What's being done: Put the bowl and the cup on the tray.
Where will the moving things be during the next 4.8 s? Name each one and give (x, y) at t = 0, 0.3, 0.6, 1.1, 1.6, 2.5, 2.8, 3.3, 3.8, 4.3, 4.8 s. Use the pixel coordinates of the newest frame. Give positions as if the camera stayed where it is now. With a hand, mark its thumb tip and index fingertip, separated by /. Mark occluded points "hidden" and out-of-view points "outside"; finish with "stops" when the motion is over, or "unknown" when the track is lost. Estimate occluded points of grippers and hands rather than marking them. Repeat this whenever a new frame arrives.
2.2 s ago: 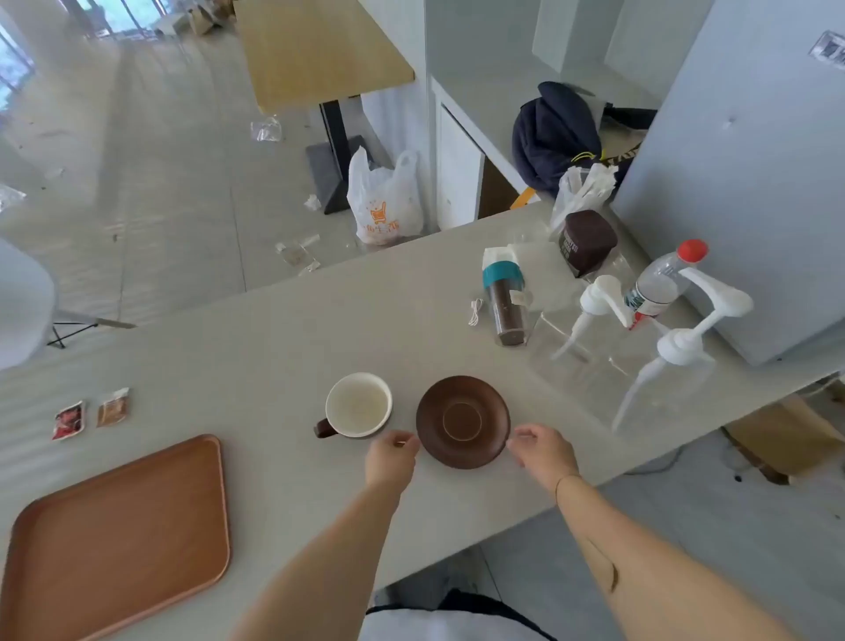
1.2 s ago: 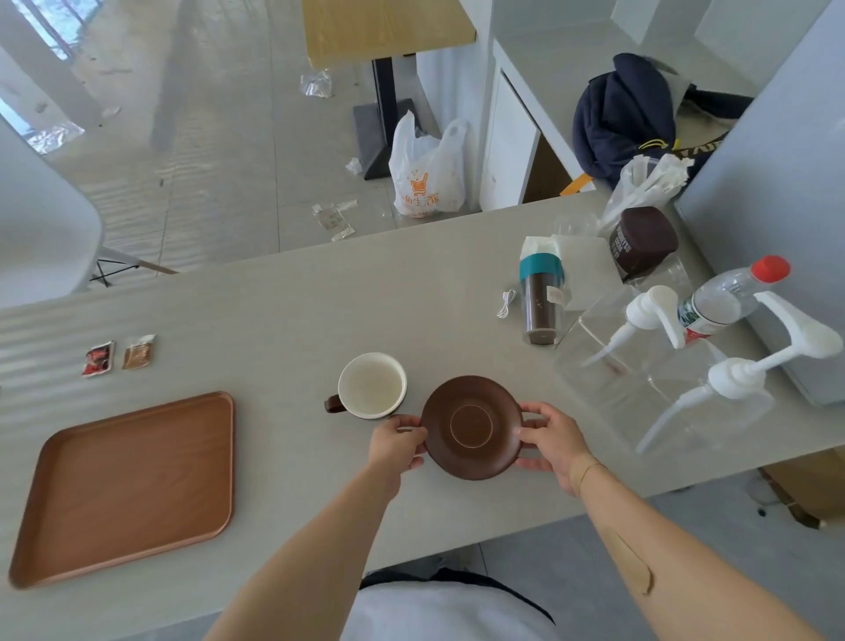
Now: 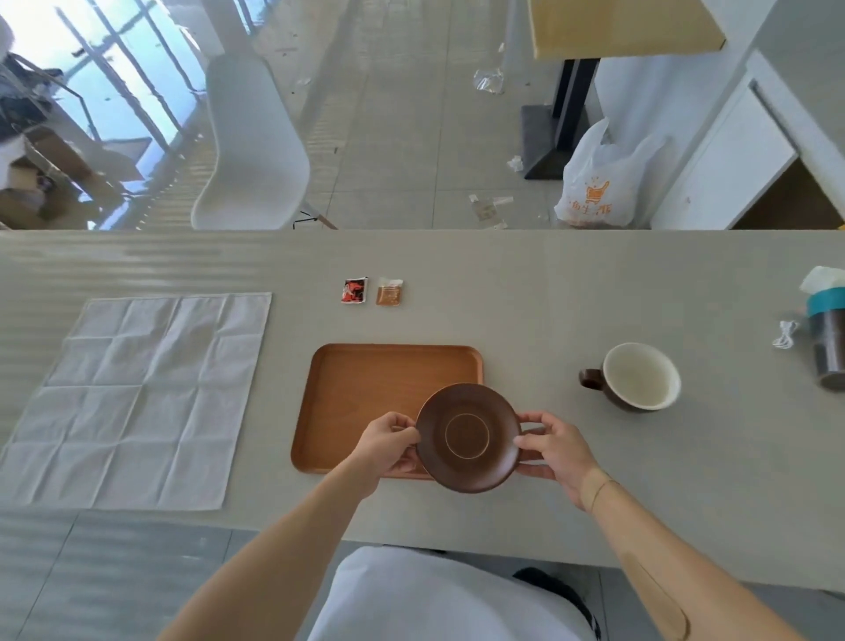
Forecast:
brown saucer (shallow bowl): (467, 437) (438, 424) (438, 414) (438, 411) (436, 411) (433, 440) stops
brown cup with white inside: (639, 378) (639, 378) (639, 378) (639, 378) (639, 378) (639, 378) (636, 377) (636, 379) (588, 375) (450, 388) (433, 406)
left hand: (416, 441)/(416, 433) (388, 423)/(390, 418) (390, 414)/(392, 407) (391, 410)/(391, 403) (391, 410)/(391, 403) (538, 389)/(534, 386) (595, 379)/(588, 377) (589, 378)/(588, 389) (539, 374)/(535, 390) (408, 392)/(408, 409) (395, 402)/(391, 414)
right hand: (517, 441)/(514, 423) (485, 432)/(484, 414) (484, 424)/(485, 405) (483, 421)/(483, 402) (480, 419)/(478, 393) (586, 474)/(635, 448) (576, 463)/(644, 445) (585, 458)/(641, 451) stops

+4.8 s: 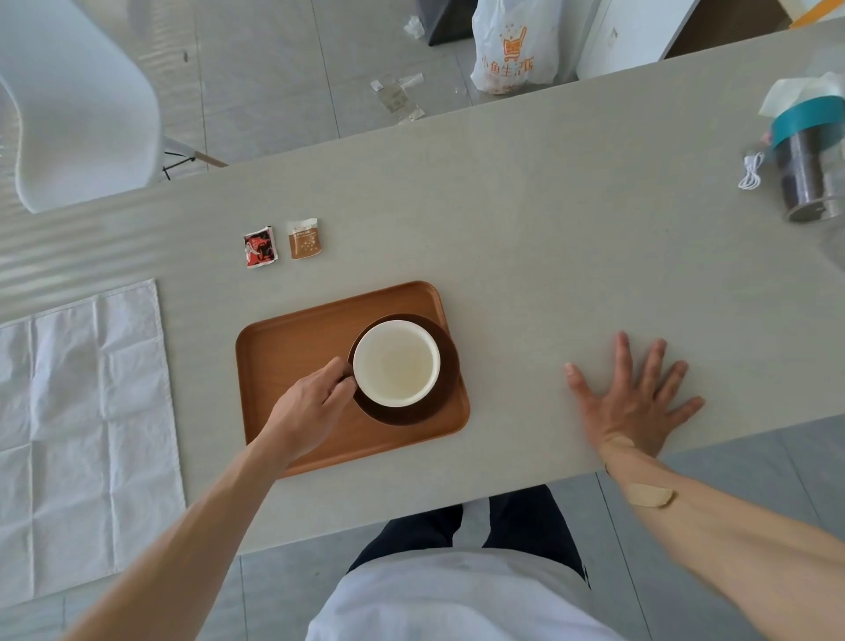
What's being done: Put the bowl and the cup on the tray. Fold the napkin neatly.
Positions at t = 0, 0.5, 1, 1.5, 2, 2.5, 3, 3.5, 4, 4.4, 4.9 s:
left hand: (350, 376)/(350, 391) (351, 374)/(355, 381) (351, 375)/(355, 383) (348, 380)/(351, 372) (335, 467)/(336, 464) outside outside outside outside outside outside
right hand: (573, 366)/(625, 338) (574, 366)/(626, 338) (573, 367)/(625, 339) (572, 367)/(623, 339) (549, 424)/(545, 395) (358, 579)/(361, 548) outside outside (47, 639)/(67, 600) (124, 578)/(128, 535) (190, 594)/(157, 575)

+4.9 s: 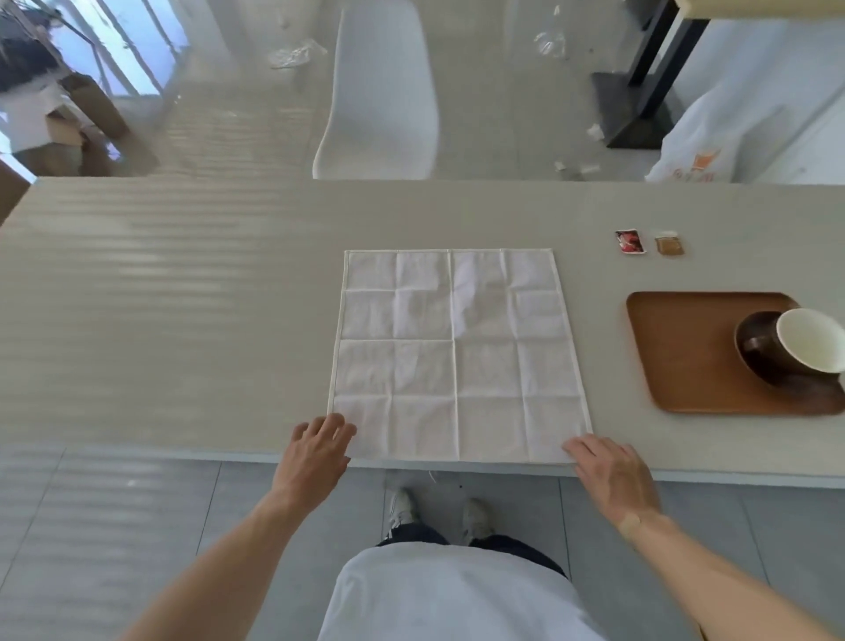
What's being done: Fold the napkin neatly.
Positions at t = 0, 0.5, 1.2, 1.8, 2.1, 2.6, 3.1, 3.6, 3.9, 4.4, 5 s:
white cloth napkin: (456, 346) (457, 350) (455, 330) (456, 308) (453, 314) (453, 313) stops
left hand: (337, 473)/(344, 444) (332, 434)/(333, 436) (330, 344)/(332, 344) (344, 257)/(349, 259) (350, 255)/(352, 258) (348, 250)/(349, 254) (348, 249)/(341, 259) (460, 320)/(462, 294) (428, 325)/(423, 296) (380, 315)/(369, 289) (405, 284)/(400, 261)
right hand: (599, 490)/(576, 464) (579, 462)/(571, 461) (574, 350)/(572, 350) (555, 261)/(558, 257) (546, 260)/(548, 258) (550, 265)/(553, 265) (552, 270)/(561, 259) (470, 318)/(476, 297) (491, 322)/(499, 300) (526, 317)/(541, 297) (517, 289)/(531, 269)

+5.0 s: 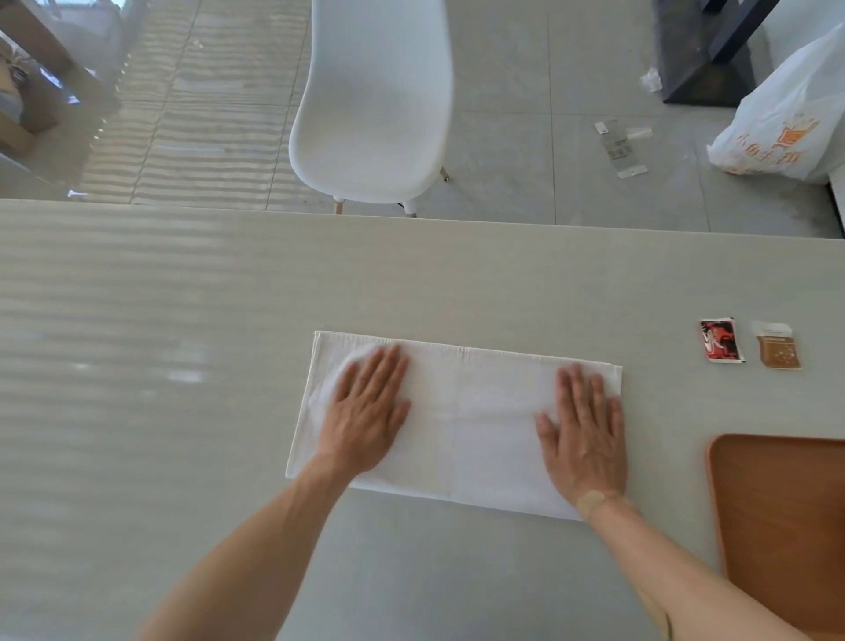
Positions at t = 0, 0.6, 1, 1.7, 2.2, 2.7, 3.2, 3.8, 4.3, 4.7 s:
white cloth napkin: (458, 423) (458, 423) (458, 423) (458, 423) (455, 427) (435, 452) (499, 473) (513, 455) (522, 450) (522, 450)
left hand: (394, 397)/(389, 356) (468, 390)/(467, 350) (358, 366)/(348, 328) (312, 465)/(281, 433) (322, 449)/(307, 449) (299, 439)/(287, 460) (459, 484)/(451, 502) (591, 494)/(581, 506) (560, 533)/(553, 509) (435, 529)/(446, 496)
right hand: (551, 414)/(573, 375) (487, 384)/(494, 344) (567, 383)/(591, 348) (582, 487)/(597, 445) (592, 516)/(605, 454) (557, 512)/(575, 462) (612, 523)/(624, 477) (608, 519)/(627, 472) (606, 514)/(627, 470) (610, 522)/(627, 474)

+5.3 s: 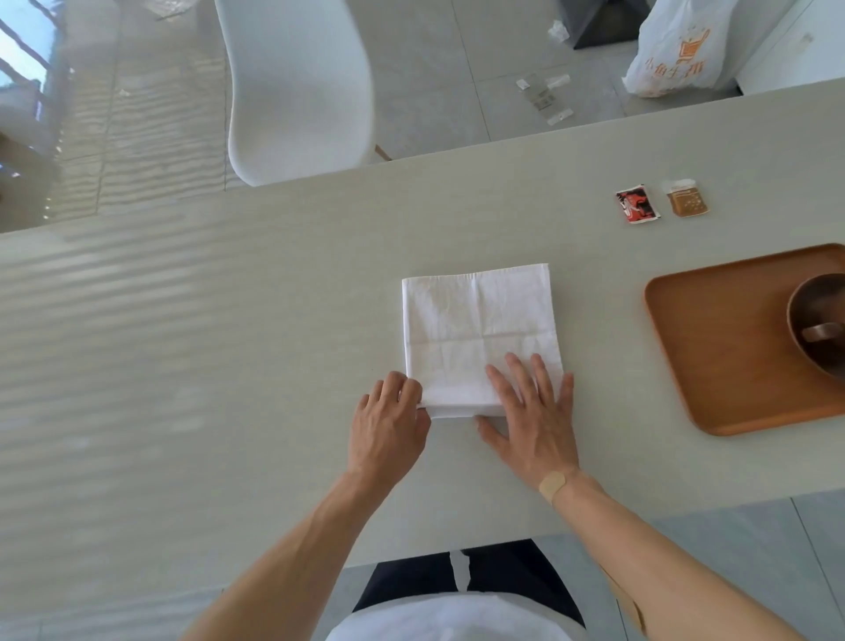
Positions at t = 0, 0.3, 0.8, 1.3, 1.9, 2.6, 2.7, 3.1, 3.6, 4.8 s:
white cloth napkin: (481, 340) (471, 348) (465, 352) (467, 351) (465, 352) (463, 359) stops
left hand: (413, 412)/(410, 405) (393, 419)/(387, 421) (385, 422)/(379, 419) (433, 375)/(425, 351) (440, 366)/(436, 328) (462, 344)/(464, 314) (461, 341)/(460, 309) (419, 326)/(402, 289) (423, 381)/(408, 339) (399, 394)/(399, 380)
right hand: (481, 417)/(496, 368) (507, 414)/(508, 375) (521, 410)/(503, 386) (567, 355)/(554, 318) (508, 319)/(501, 282) (476, 334)/(480, 300) (476, 334)/(483, 301) (488, 331)/(504, 294) (500, 377)/(518, 337) (511, 383)/(511, 357)

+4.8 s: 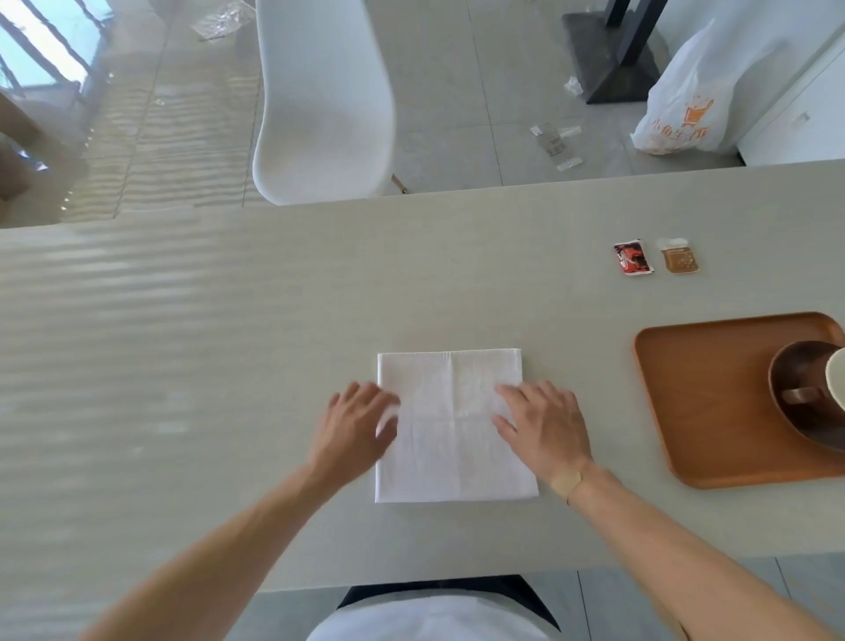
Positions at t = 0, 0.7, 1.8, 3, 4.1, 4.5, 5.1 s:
white cloth napkin: (454, 423) (453, 422) (449, 458) (446, 459) (446, 459) (446, 459) (450, 471)
left hand: (392, 416)/(393, 402) (396, 361)/(396, 352) (370, 490)/(379, 475) (452, 470)/(438, 422) (397, 484)/(374, 436) (392, 467)/(376, 411) (389, 476)/(375, 461)
right hand: (500, 416)/(503, 391) (485, 383)/(478, 341) (536, 481)/(517, 468) (460, 469)/(466, 417) (490, 479)/(499, 427) (505, 473)/(511, 419) (523, 479)/(541, 431)

